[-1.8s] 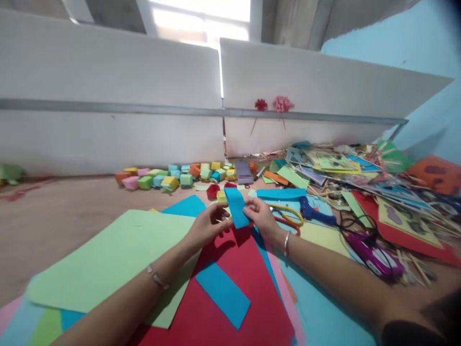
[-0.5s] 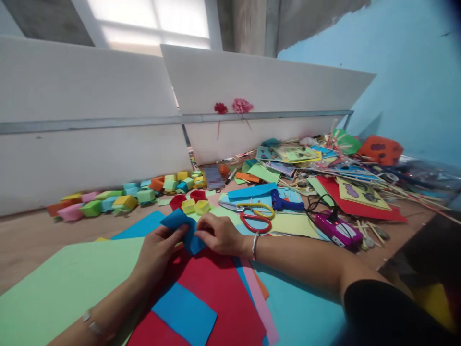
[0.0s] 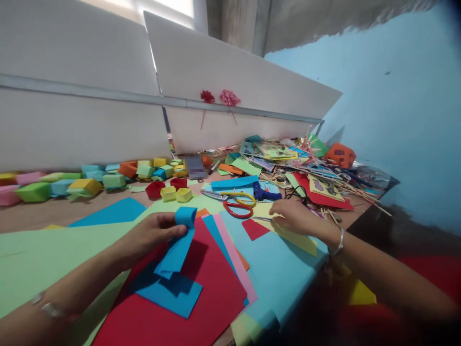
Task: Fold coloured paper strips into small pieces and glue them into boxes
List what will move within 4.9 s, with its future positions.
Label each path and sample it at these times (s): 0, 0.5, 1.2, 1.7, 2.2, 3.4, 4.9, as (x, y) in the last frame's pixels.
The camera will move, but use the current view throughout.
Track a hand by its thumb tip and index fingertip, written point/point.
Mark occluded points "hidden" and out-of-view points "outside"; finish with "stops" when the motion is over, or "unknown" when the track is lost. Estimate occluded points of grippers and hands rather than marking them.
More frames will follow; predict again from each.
blue paper strip: (177, 243) (156, 263) (160, 250) (162, 244) (179, 240) (178, 240) (175, 241)
slim metal craft knife: hidden (236, 216) (184, 184) (194, 197) (198, 220) (193, 232) (186, 257)
left hand: (190, 229)/(187, 230) (185, 245)/(178, 241) (180, 246)/(174, 243) (177, 242)/(173, 237) (179, 243)/(172, 239) (186, 241)/(172, 245) (186, 241)/(172, 244)

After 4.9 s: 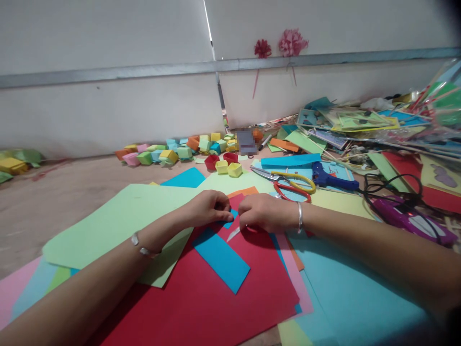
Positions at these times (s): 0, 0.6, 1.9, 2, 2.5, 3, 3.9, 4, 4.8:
blue paper strip: (225, 220) (238, 198) stops
blue paper strip: (222, 259) (231, 264) (218, 200) (218, 200) (222, 214) (229, 214) stops
slim metal craft knife: (236, 232) (239, 202) (244, 209) (244, 211) (240, 215) (238, 219) (234, 224) (234, 224) (260, 173)
left hand: (236, 217)/(224, 217) (213, 259)/(240, 254) (218, 191)/(212, 180) (219, 191)/(213, 181) (230, 219)/(224, 215) (232, 225)/(219, 222) stops
right hand: (250, 222)/(242, 230) (252, 198)/(243, 200) (254, 206)/(244, 208) (253, 206)/(243, 210) (249, 211)/(241, 214) (248, 217)/(238, 222) (246, 222)/(244, 231) (245, 223)/(244, 233) (274, 187)/(268, 191)

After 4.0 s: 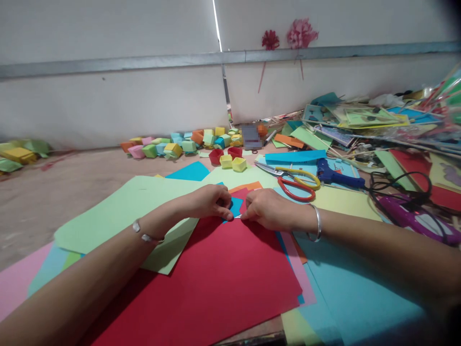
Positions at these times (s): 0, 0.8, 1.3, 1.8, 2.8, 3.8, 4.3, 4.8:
blue paper strip: (234, 209) (234, 207) (225, 198) (239, 187) (236, 189) (245, 212) (245, 213) (248, 226)
slim metal craft knife: (239, 216) (266, 168) (286, 195) stops
left hand: (239, 217)/(223, 215) (238, 217)/(222, 212) (217, 168)/(221, 175) (219, 169)/(225, 172) (233, 188)/(232, 193) (234, 208)/(233, 219) (232, 218)/(229, 226) (228, 235)/(229, 246)
right hand: (249, 217)/(247, 226) (279, 182)/(273, 186) (231, 217)/(229, 216) (241, 202)/(241, 204) (265, 174)/(248, 171) (267, 208)/(266, 212) (263, 207)/(267, 212) (258, 224)/(266, 234)

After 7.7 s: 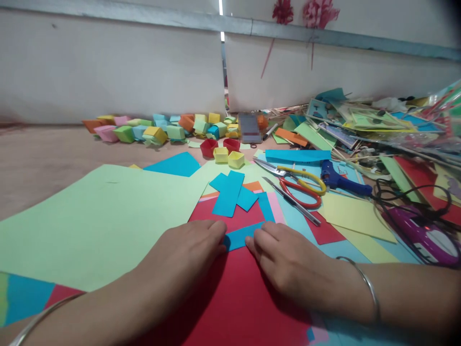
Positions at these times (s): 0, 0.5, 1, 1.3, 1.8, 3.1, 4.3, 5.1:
blue paper strip: (240, 237) (233, 240) (234, 239) (230, 241) (237, 241) (240, 243) (238, 246) (237, 247)
left hand: (215, 240)/(212, 255) (198, 248)/(193, 259) (195, 281)/(209, 291) (177, 280)/(194, 285) (202, 249)/(212, 252) (221, 244)/(212, 261) (217, 249)/(202, 272) (214, 252)/(206, 268)
right hand: (256, 254)/(259, 262) (259, 253)/(259, 263) (258, 253)/(261, 266) (260, 253)/(263, 266) (258, 258)/(263, 266) (258, 266)/(263, 278) (256, 271)/(259, 282) (254, 274)/(255, 277)

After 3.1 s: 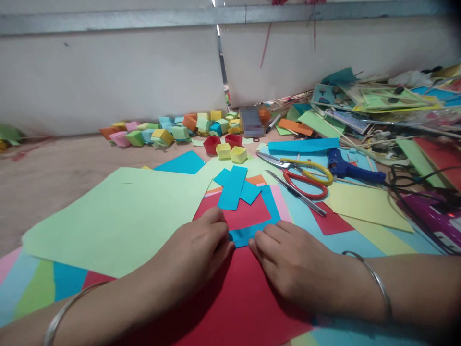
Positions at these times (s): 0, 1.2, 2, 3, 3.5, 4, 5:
blue paper strip: (244, 235) (242, 238) (241, 238) (244, 232) (243, 233) (241, 233) (231, 236)
left hand: (226, 236)/(219, 252) (223, 240)/(210, 262) (220, 243)/(213, 258) (231, 234)/(226, 246) (227, 234)/(220, 245) (220, 235)/(210, 247) (192, 236)/(191, 249)
right hand: (261, 256)/(267, 267) (260, 261)/(264, 271) (258, 263)/(259, 266) (259, 261)/(258, 265) (258, 257)/(260, 269) (257, 259)/(261, 271) (243, 251)/(242, 250)

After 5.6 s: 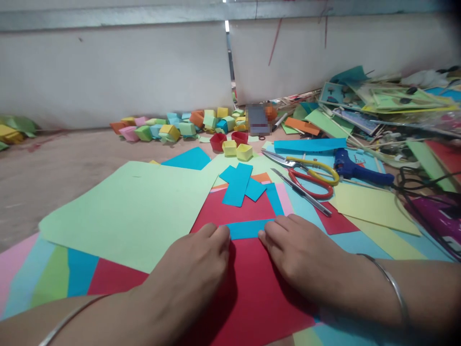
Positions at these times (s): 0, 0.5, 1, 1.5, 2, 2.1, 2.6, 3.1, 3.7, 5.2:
blue paper strip: (245, 230) (252, 225) (254, 224) (252, 222) (251, 221) (250, 221) (253, 229) (255, 230) (254, 224) (251, 236)
left hand: (224, 251)/(224, 261) (222, 235)/(225, 247) (230, 227)/(230, 242) (225, 220)/(233, 229) (231, 221)/(229, 228) (231, 220)/(229, 227) (228, 226)/(229, 238) (229, 226)/(229, 240) (227, 222)/(235, 231) (235, 227)/(243, 242)
right hand: (266, 236)/(271, 252) (273, 229)/(278, 243) (271, 223)/(275, 237) (270, 214)/(272, 226) (272, 210)/(270, 220) (271, 211)/(270, 220) (274, 221)/(278, 236) (277, 220)/(278, 235) (277, 213)/(277, 227) (261, 236)/(264, 237)

